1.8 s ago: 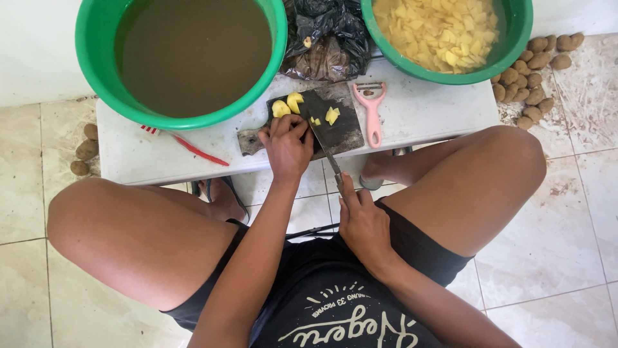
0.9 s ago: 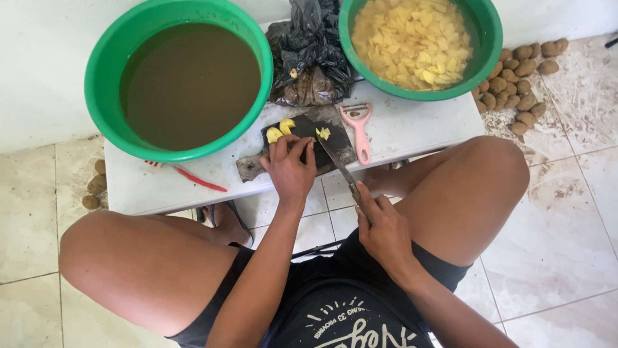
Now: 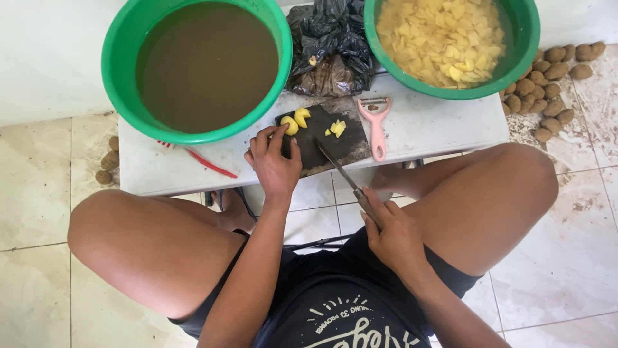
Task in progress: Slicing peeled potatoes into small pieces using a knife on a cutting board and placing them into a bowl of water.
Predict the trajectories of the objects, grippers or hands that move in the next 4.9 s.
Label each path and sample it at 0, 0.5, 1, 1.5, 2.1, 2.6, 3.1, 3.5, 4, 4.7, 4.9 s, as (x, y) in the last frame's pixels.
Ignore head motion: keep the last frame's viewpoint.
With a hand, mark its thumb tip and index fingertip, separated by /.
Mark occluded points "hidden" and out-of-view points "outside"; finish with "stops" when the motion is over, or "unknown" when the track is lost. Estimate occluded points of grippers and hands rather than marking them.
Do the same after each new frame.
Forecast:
kitchen knife with wooden handle: (350, 182) (348, 177) (346, 175) (348, 173) (345, 175) (341, 176) (332, 172) (330, 176) (329, 178) (335, 183) (340, 183)
peeled potato wedge: (299, 119) (296, 119) (297, 119) (300, 128) (305, 138) (310, 138) (312, 138) stops
left hand: (294, 140)/(290, 125) (304, 128)/(295, 116) (303, 121)/(297, 114) (306, 137)/(308, 128) (308, 143)/(304, 135) (312, 140)/(311, 134) stops
right hand: (365, 215)/(363, 191) (358, 210)/(361, 182) (356, 208)/(359, 181) (358, 207)/(361, 180) (355, 209)/(359, 183) (351, 211)/(357, 187) (337, 208)/(345, 182) (334, 212)/(341, 185) (335, 215)/(339, 187) (343, 223)/(346, 194) (350, 224)/(353, 196)

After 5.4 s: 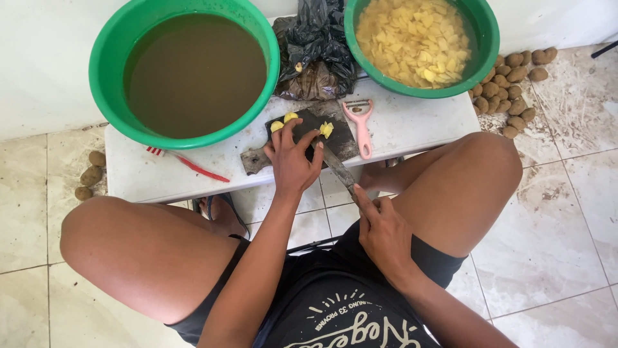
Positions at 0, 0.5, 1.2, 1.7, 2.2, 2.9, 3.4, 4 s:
kitchen knife with wooden handle: (345, 175) (346, 172) (328, 177) (324, 170) (343, 173) (352, 168) (348, 171) (333, 175)
left hand: (318, 141)/(318, 134) (308, 140)/(308, 136) (306, 140)/(307, 138) (305, 139)/(307, 136) (307, 141)/(308, 136) (321, 132)/(320, 126) (321, 128)/(325, 126) (306, 143)/(309, 141)
right hand: (364, 211)/(354, 185) (354, 208)/(359, 181) (337, 211)/(336, 183) (333, 200)/(332, 175) (355, 207)/(352, 181) (371, 203)/(359, 179) (368, 207)/(356, 182) (341, 208)/(342, 182)

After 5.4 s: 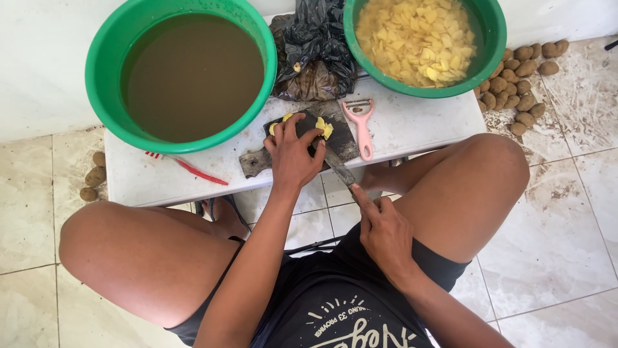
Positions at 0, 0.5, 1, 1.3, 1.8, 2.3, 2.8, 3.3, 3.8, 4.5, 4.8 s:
kitchen knife with wooden handle: (344, 173) (323, 175) (320, 173) (323, 177) (339, 171) (343, 173) (326, 177) stops
left hand: (320, 140)/(321, 133) (302, 145)/(304, 142) (301, 145)/(303, 142) (300, 144)/(301, 143) (308, 142)/(309, 137) (298, 140)/(300, 130) (302, 143)/(303, 140) stops
right hand: (367, 208)/(351, 186) (333, 213)/(333, 185) (330, 207)/(329, 183) (334, 214)/(332, 188) (359, 204)/(347, 181) (354, 209)/(351, 184) (336, 213)/(334, 186) stops

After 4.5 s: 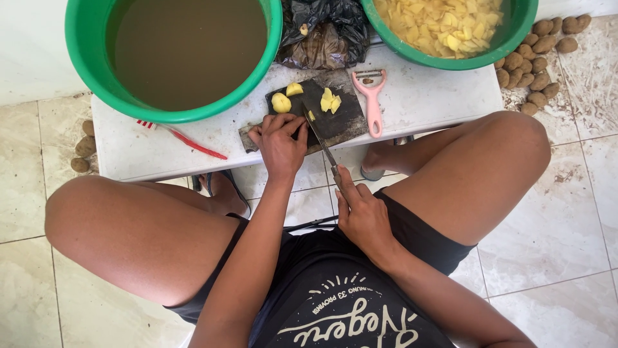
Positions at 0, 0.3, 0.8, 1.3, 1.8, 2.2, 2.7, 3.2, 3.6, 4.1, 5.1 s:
kitchen knife with wooden handle: (329, 157) (332, 160) (352, 155) (363, 153) (363, 156) (353, 154) (332, 158) stops
left hand: (304, 122)/(306, 120) (306, 121)/(307, 119) (306, 119)/(309, 111) (329, 113)/(331, 100) (330, 113)/(330, 109) (303, 111)/(304, 104) (303, 116)/(303, 114) stops
right hand: (338, 193)/(337, 165) (343, 196)/(341, 168) (368, 193)/(359, 167) (385, 189)/(370, 166) (388, 191)/(372, 169) (365, 194)/(364, 166) (344, 195)/(343, 168) (343, 194)/(341, 166) (346, 196)/(344, 168) (349, 200)/(348, 172) (347, 195)/(344, 167)

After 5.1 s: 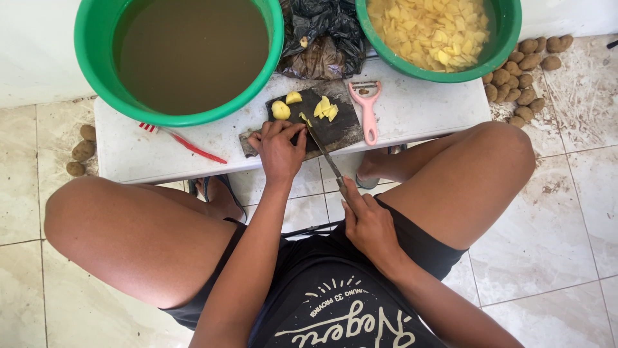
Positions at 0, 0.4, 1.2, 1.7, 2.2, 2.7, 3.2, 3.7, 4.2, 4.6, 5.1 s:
kitchen knife with wooden handle: (334, 167) (343, 172) (339, 173) (337, 169) (343, 173) (346, 163) (367, 157) (361, 167) (364, 164) (367, 164) (355, 164)
peeled potato chunk: (294, 98) (294, 98) (294, 98) (294, 98) (294, 98) (294, 98) (294, 98) (294, 98) (303, 98) (309, 94) (307, 128)
left hand: (304, 130)/(304, 127) (305, 129)/(306, 127) (307, 128)/(308, 128) (307, 129)/(308, 127) (306, 126)/(307, 124) (298, 130)/(302, 125) (327, 130)/(333, 120) (286, 114)/(289, 97) (304, 106)/(304, 90) (311, 97)/(309, 89) (306, 130)/(303, 126)
right hand: (345, 203)/(343, 176) (353, 208)/(354, 181) (349, 209)/(350, 182) (346, 203)/(346, 178) (353, 211)/(354, 183) (355, 194)/(354, 168) (392, 190)/(378, 171) (384, 200)/(374, 178) (382, 199)/(378, 174) (384, 199)/(381, 174) (363, 199)/(368, 170)

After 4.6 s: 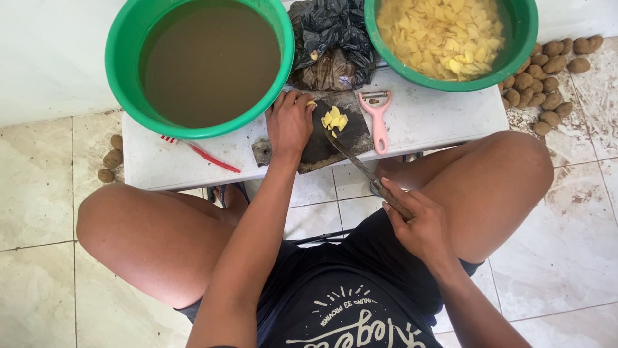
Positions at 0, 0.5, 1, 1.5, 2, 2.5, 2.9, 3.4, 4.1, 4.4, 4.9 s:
kitchen knife with wooden handle: (367, 171) (355, 172) (337, 173) (329, 176) (326, 177) (334, 183) (336, 176) (329, 181) (332, 182) (332, 179) (323, 177)
peeled potato chunk: (311, 103) (308, 136) (309, 138) (308, 138) (308, 138) (311, 136) (308, 138) stops
left hand: (313, 106)/(311, 98) (308, 139)/(305, 135) (310, 140)/(308, 135) (308, 138)/(307, 135) stops
right hand: (385, 206)/(380, 181) (364, 206)/(369, 177) (346, 205)/(351, 180) (337, 212)/(344, 185) (330, 210)/(336, 184) (341, 218)/(345, 190) (343, 212)/(349, 185) (336, 216)/(342, 190) (340, 217)/(346, 190) (339, 217)/(345, 189) (328, 214)/(335, 188)

